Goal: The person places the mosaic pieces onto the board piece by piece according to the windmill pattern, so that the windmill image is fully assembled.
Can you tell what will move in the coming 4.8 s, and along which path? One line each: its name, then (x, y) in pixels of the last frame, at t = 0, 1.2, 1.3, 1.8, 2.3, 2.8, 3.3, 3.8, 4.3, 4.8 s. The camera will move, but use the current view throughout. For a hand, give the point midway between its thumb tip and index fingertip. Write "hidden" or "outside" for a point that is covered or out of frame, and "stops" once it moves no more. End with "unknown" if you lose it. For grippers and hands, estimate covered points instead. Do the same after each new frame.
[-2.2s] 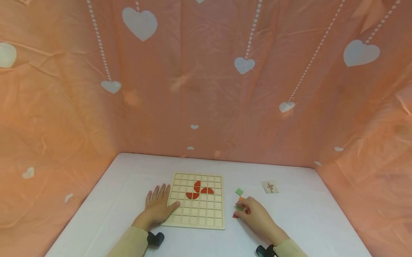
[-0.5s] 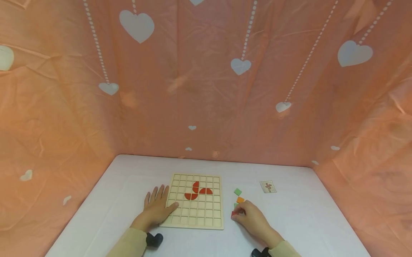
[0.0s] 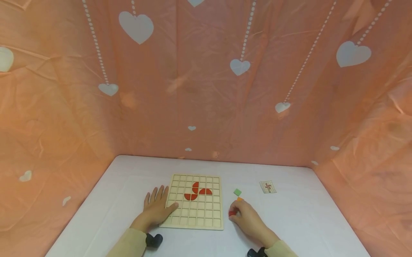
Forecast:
red quarter-circle mosaic piece: (232, 213) (202, 198) stops
right hand: (227, 216) (199, 197) (199, 196) (199, 195) (196, 197) (198, 199) (200, 199) (208, 196) (239, 203) (244, 212)

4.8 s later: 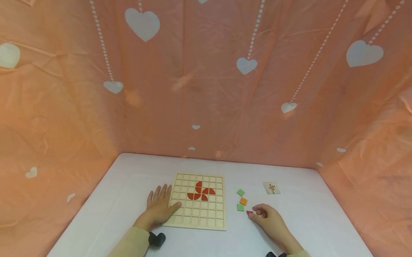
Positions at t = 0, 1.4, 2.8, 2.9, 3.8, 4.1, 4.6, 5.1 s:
red quarter-circle mosaic piece: (250, 213) (252, 215) (208, 201) (206, 202) (203, 204) stops
right hand: (247, 213) (249, 216) (205, 201) (204, 201) (199, 202) (200, 203) (201, 205) (204, 200)

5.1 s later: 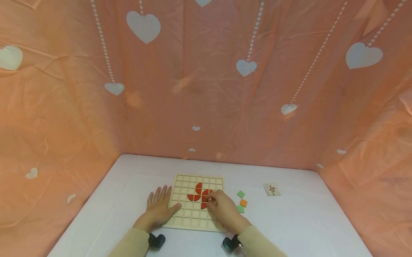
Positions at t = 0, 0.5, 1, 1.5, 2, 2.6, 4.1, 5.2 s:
green square mosaic piece: (241, 194) (241, 194) (241, 193) (241, 194) (241, 193) (241, 192) (195, 203) (196, 205)
right hand: (205, 201) (233, 194) (239, 194) (240, 196) (240, 195) (241, 194) (194, 201) (193, 205)

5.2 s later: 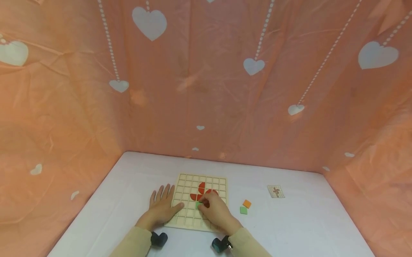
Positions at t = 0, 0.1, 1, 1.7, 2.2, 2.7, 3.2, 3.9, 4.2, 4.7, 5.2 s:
orange square mosaic piece: (247, 203) (247, 203) (246, 203) (246, 203) (246, 203) (224, 201) (203, 209) (198, 212) stops
right hand: (195, 205) (196, 205) (243, 200) (245, 204) (245, 202) (224, 199) (200, 208) (196, 211) (195, 212) (195, 214) (200, 211)

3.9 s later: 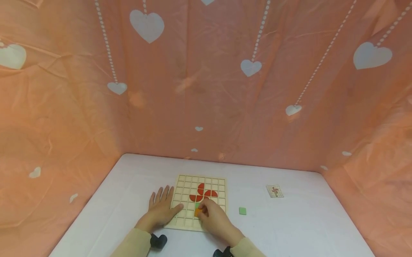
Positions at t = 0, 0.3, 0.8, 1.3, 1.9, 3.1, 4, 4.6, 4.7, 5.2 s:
green square mosaic piece: (243, 211) (243, 211) (243, 211) (243, 211) hidden (242, 210) (204, 215) (196, 222) stops
right hand: (195, 212) (195, 213) (195, 215) (200, 212) (235, 206) (239, 211) (201, 215) (193, 222) stops

